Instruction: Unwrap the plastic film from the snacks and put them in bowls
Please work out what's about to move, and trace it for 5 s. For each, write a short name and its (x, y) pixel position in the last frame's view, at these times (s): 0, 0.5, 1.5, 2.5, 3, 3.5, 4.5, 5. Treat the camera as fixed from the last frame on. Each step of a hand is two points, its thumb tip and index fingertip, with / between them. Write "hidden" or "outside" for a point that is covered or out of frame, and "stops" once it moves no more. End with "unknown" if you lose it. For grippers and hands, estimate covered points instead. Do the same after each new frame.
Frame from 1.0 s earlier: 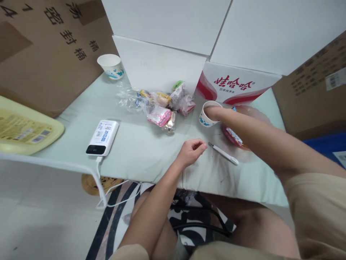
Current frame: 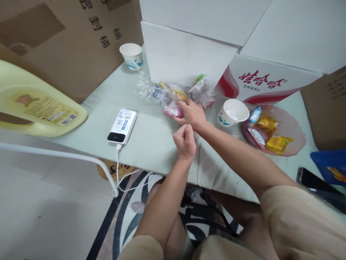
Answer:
pink snack packet: (172, 110) (205, 118) (241, 145) (223, 131) (225, 133) (220, 127) (237, 157) (238, 155)
clear plastic film sheet: (170, 108) (203, 115) (245, 143) (226, 130) (229, 133) (222, 126) (239, 155) (238, 162)
right hand: (177, 118)/(177, 102) (211, 129)/(213, 115) (247, 157)/(246, 148) (247, 158)/(244, 148) (250, 158)/(239, 152) (246, 158)/(238, 154) (257, 156)/(262, 143) (251, 161)/(255, 147)

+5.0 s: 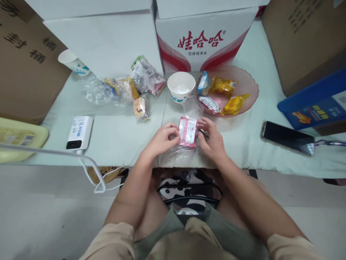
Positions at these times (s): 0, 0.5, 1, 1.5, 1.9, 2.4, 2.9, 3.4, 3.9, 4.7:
pink snack packet: (188, 132) (191, 127) (200, 125) (213, 100) (224, 80) (214, 92) (217, 97) stops
clear plastic film sheet: (185, 139) (176, 140) (155, 128) (139, 114) (154, 122) (154, 125) (158, 123) (157, 134) (162, 139) (172, 135)
left hand: (183, 140)/(181, 140) (169, 126)/(166, 129) (122, 119)/(131, 125) (112, 117)/(114, 118) (125, 114)/(123, 116) (129, 114)/(129, 117) (130, 119)/(130, 121) (124, 129)/(122, 130) (134, 136)/(131, 128) (148, 150)/(145, 138)
right hand: (199, 134)/(199, 118) (184, 137)/(193, 118) (207, 133)/(196, 128) unknown

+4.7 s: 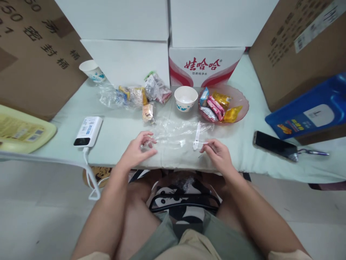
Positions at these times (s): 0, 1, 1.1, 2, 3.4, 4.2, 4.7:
clear plastic film sheet: (177, 136) (181, 141) (181, 142) (185, 155) (182, 149) (169, 143) (174, 134)
left hand: (155, 148)/(152, 138) (155, 134)/(154, 138) (156, 136)/(154, 140) (170, 141)/(167, 129) (166, 133)/(168, 138) (158, 131)/(155, 115) (165, 134)/(166, 128)
right hand: (202, 146)/(202, 147) (208, 140)/(212, 129) (209, 142)/(212, 129) (192, 152)/(194, 132) (202, 130)/(203, 115) (175, 139)/(176, 138) (182, 132)/(184, 132)

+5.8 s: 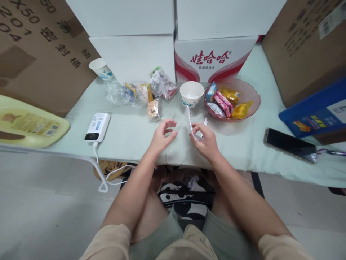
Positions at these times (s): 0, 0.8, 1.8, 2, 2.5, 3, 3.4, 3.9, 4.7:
clear plastic film sheet: (190, 121) (200, 116) hidden hidden hidden hidden hidden hidden hidden
white utility knife: (204, 127) (204, 127) (204, 127) (204, 127) (203, 129) (202, 131) (202, 126) (189, 126) (204, 124)
small yellow and brown snack packet: (154, 109) (154, 109) (154, 109) (153, 111) (190, 122) (177, 118) (177, 119) (177, 120) (183, 129)
clear plastic film sheet: (155, 111) (155, 111) (155, 111) (154, 113) (189, 121) (179, 119) (179, 119) (179, 120) (184, 128)
left hand: (178, 132)/(173, 124) (176, 122)/(179, 124) (166, 119)/(162, 129) (151, 115)/(147, 128) (161, 115)/(161, 122) (178, 119)/(170, 112) (179, 122)/(172, 114) (177, 122)/(171, 114) (182, 131)/(181, 123)
right hand: (189, 134)/(194, 136) (194, 117)/(203, 119) (158, 99)/(155, 96) (153, 118)/(148, 110) (192, 121)/(185, 119) (201, 134)/(203, 125) (206, 135)/(202, 126) (197, 137)/(189, 127) (205, 136)/(199, 128)

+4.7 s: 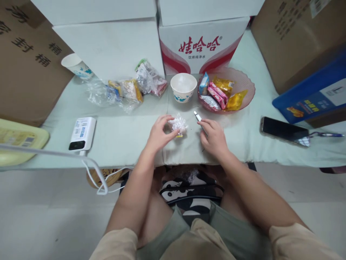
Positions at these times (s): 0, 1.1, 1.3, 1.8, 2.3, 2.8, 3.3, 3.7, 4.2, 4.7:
small yellow and brown snack packet: (177, 127) (177, 128) (176, 127) (184, 130) (193, 130) (202, 131) (204, 133) (210, 127) (210, 129) (240, 81)
clear plastic film sheet: (178, 126) (171, 122) (174, 121) (185, 122) (176, 139) (165, 130) (149, 129) (155, 126) (152, 130) (151, 128)
left hand: (177, 129)/(175, 121) (153, 109)/(150, 112) (161, 115)/(153, 115) (182, 127)/(178, 131) (166, 115)/(168, 124) (132, 111)/(145, 114) (111, 112)/(121, 123) (125, 110)/(132, 119) (124, 108)/(135, 113) (127, 107)/(140, 111)
right hand: (202, 132)/(195, 124) (197, 136)/(188, 136) (192, 145)/(186, 150) (172, 167)/(171, 173) unknown

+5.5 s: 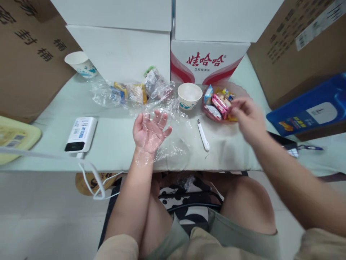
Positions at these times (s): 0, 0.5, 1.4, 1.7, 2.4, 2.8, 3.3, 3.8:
clear plastic film sheet: (167, 131) (176, 137) (179, 142) (176, 140) (198, 134) (192, 139) (191, 137) (193, 136)
left hand: (139, 111)/(153, 112) (150, 116)/(155, 121) (159, 130)/(155, 128) (155, 126)/(150, 126) (172, 143)/(171, 140) (171, 155)/(168, 134) (171, 149)/(170, 145) (165, 132)/(164, 140)
right hand: (227, 109)/(228, 105) (204, 126)/(203, 120) (201, 173)/(191, 152) (204, 166)/(193, 160) (229, 129)/(224, 133) (221, 134)/(220, 138) (216, 133)/(217, 138) (224, 133)/(225, 134)

